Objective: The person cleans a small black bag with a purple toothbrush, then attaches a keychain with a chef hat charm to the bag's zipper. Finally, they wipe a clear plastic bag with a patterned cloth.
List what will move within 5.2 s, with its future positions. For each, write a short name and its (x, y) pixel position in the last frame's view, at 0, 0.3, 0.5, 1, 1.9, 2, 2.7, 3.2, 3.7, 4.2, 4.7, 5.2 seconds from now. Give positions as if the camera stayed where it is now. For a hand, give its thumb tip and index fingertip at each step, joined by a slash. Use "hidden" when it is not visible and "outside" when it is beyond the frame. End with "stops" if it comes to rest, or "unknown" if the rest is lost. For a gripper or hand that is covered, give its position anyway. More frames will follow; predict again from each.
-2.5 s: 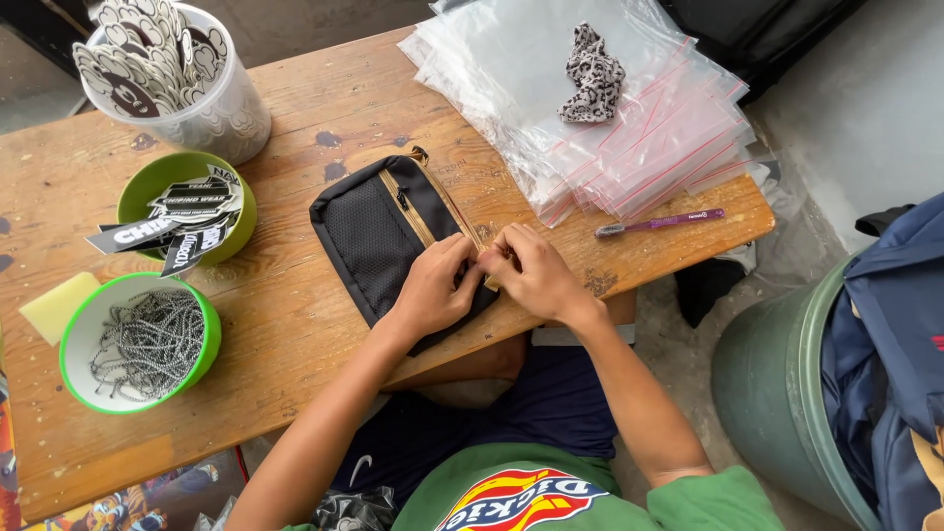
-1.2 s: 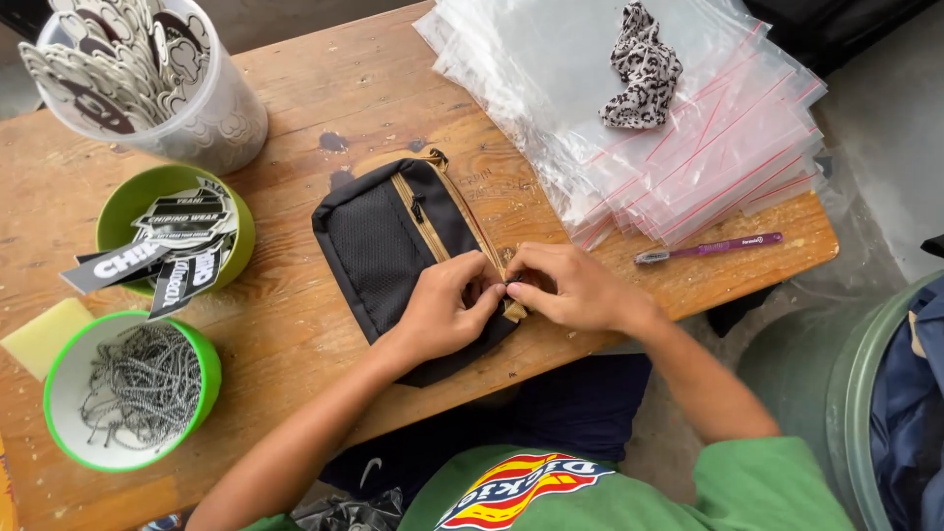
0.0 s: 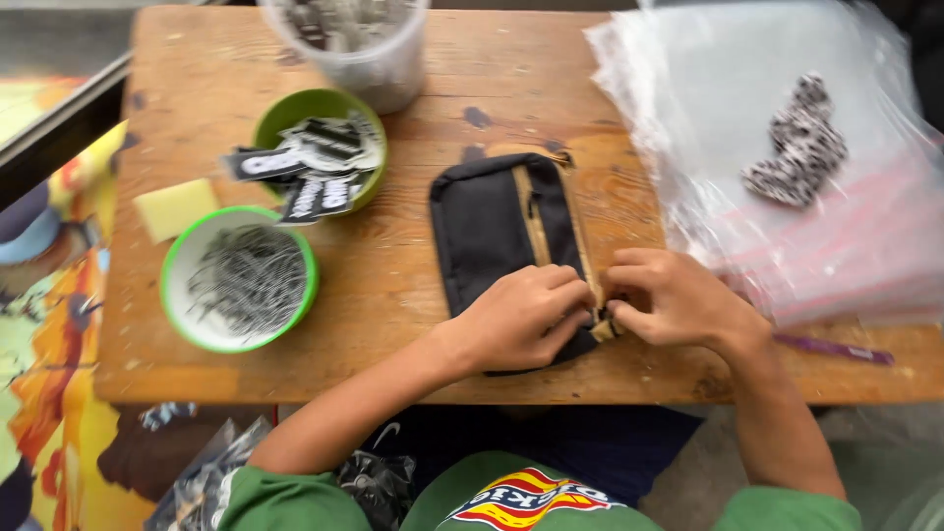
silver ball chain: hidden hidden hidden hidden (124, 245) (102, 214) (307, 105) (436, 37) (624, 192) (639, 207) (654, 202) (606, 228)
brown and white crossbones charm tag: hidden hidden hidden hidden hidden hidden (305, 17) outside (555, 179) (555, 215) (554, 222) (560, 234)
left hand: (585, 311)/(586, 307) (422, 313)/(425, 308) (257, 314)/(262, 308) (116, 321)/(130, 313) (72, 309)/(83, 294) (75, 301)/(83, 285) (332, 183)/(334, 167) (368, 174)/(336, 126) (566, 195)/(562, 186) (561, 221)/(555, 201) (554, 228)/(558, 212) (554, 239)/(553, 213)
right hand: (617, 306)/(614, 293) (508, 279)/(524, 264) (389, 297)/(395, 286) (240, 277)/(237, 266) (133, 246)/(112, 232) (127, 215)/(110, 189) (303, 15)/outside outside (646, 186)/(616, 176) (644, 214)/(637, 202) (699, 152)/(671, 164) (596, 216)/(585, 217)

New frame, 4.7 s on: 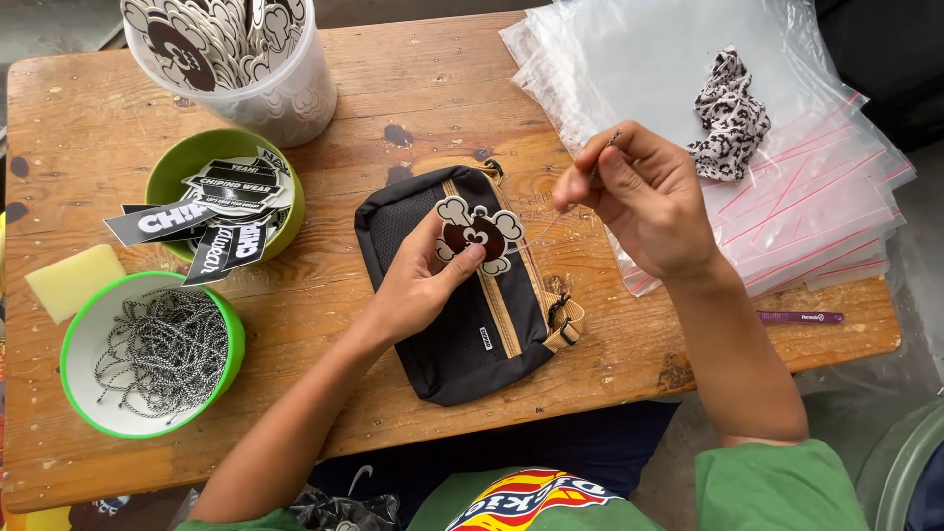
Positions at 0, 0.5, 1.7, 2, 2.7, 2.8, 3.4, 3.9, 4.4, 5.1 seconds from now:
silver ball chain: (568, 207) (530, 238) (514, 238) (522, 244) (523, 260) (522, 264) (528, 234) (556, 250) (529, 293) (523, 292)
brown and white crossbones charm tag: (476, 239) (485, 250) (485, 254) (487, 257) (484, 253) (483, 253) (491, 270) (491, 294) (487, 300) (490, 305)
left hand: (476, 246)/(478, 227) (478, 257)/(474, 229) (486, 261)/(485, 236) (484, 264)/(484, 236) (484, 258)/(484, 228) (484, 257)/(485, 224) (486, 267)/(497, 238) (491, 286)/(502, 277) (498, 306)/(503, 260) (527, 310)/(528, 277)
right hand: (603, 149)/(579, 164) (517, 226)/(507, 230) (513, 227)/(492, 228) (511, 235)/(488, 212) (515, 237)/(503, 219) (503, 249)/(495, 227) (538, 206)/(530, 213) (584, 223)/(577, 224) (536, 278)/(533, 280) (531, 278)/(530, 270)

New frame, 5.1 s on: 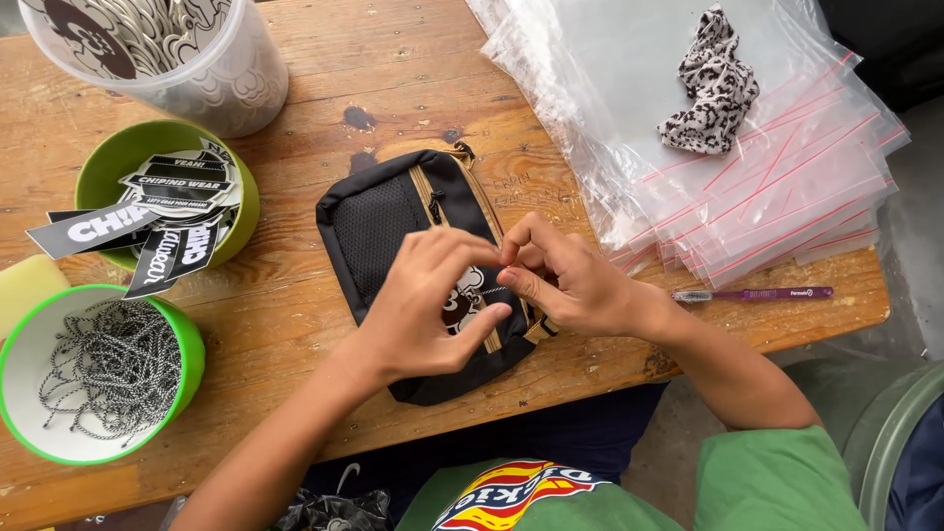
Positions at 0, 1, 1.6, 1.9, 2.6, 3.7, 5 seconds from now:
small black bag with tan zippers: (428, 273) (428, 273) (440, 262) (442, 262) (440, 266) (441, 263) (449, 267)
silver ball chain: (499, 286) (500, 276) (522, 294) (523, 295) (503, 297) (514, 293) (512, 291)
left hand: (501, 306)/(501, 271) (501, 281)/(505, 265) (517, 294)/(525, 296) (520, 297)/(522, 300) (511, 293)/(506, 305) (515, 289)/(516, 296) (519, 292)/(526, 292)
right hand: (506, 271)/(505, 262) (510, 261)/(515, 266) (546, 296)/(544, 292) (535, 288)/(534, 288) (523, 282)/(521, 291) (531, 279)/(532, 287) (531, 282)/(538, 294)

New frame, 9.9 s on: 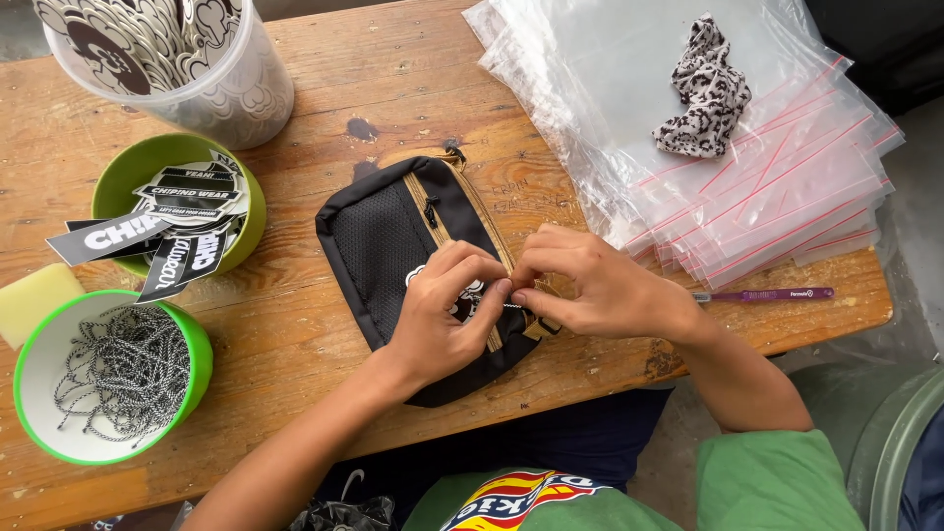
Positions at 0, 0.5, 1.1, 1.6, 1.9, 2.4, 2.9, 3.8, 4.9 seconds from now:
silver ball chain: (510, 304) (509, 295) (514, 292) (513, 296) (505, 264) (500, 264) (497, 271) (500, 272) (501, 285)
brown and white crossbones charm tag: (459, 298) (459, 298) (459, 298) (471, 309) (479, 296) (478, 299) stops
left hand: (506, 279)/(511, 284) (443, 283)/(477, 245) (509, 308)/(516, 274) (492, 276)/(499, 273) (471, 269)/(492, 245) (493, 267)/(501, 274) (493, 275)/(498, 282) (485, 271)/(506, 246) (484, 279)/(490, 284)
right hand: (516, 291)/(520, 298) (516, 270)/(510, 265) (523, 256)/(520, 249) (526, 250)/(520, 244) (518, 244)/(512, 233) (501, 258)/(493, 253) (496, 271)/(487, 268) (502, 270)/(503, 266) (511, 272)/(513, 275)

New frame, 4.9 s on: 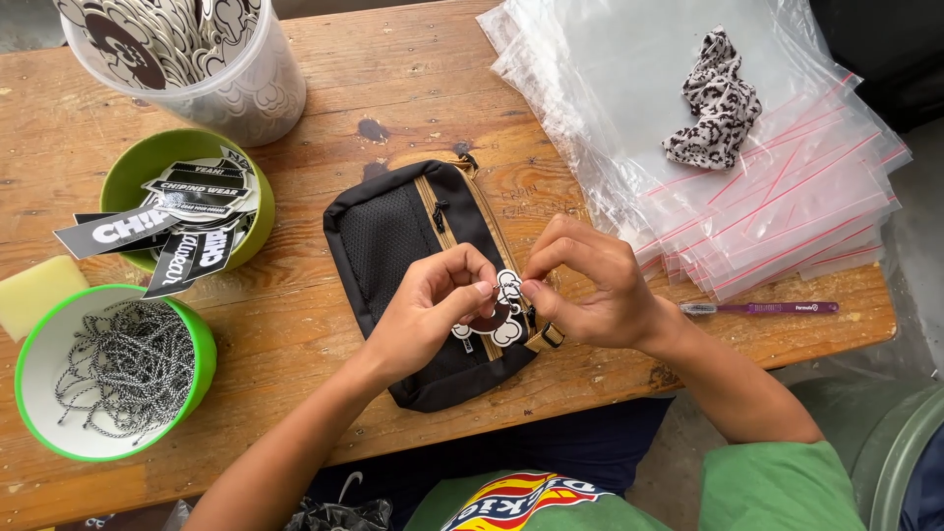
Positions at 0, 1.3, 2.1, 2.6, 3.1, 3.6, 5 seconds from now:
right hand: (523, 280)/(525, 283) (507, 284)/(512, 284) (513, 280)/(515, 277) (519, 272)/(518, 278) (512, 281)/(520, 278) (527, 260)/(519, 272) (527, 268)/(502, 273)

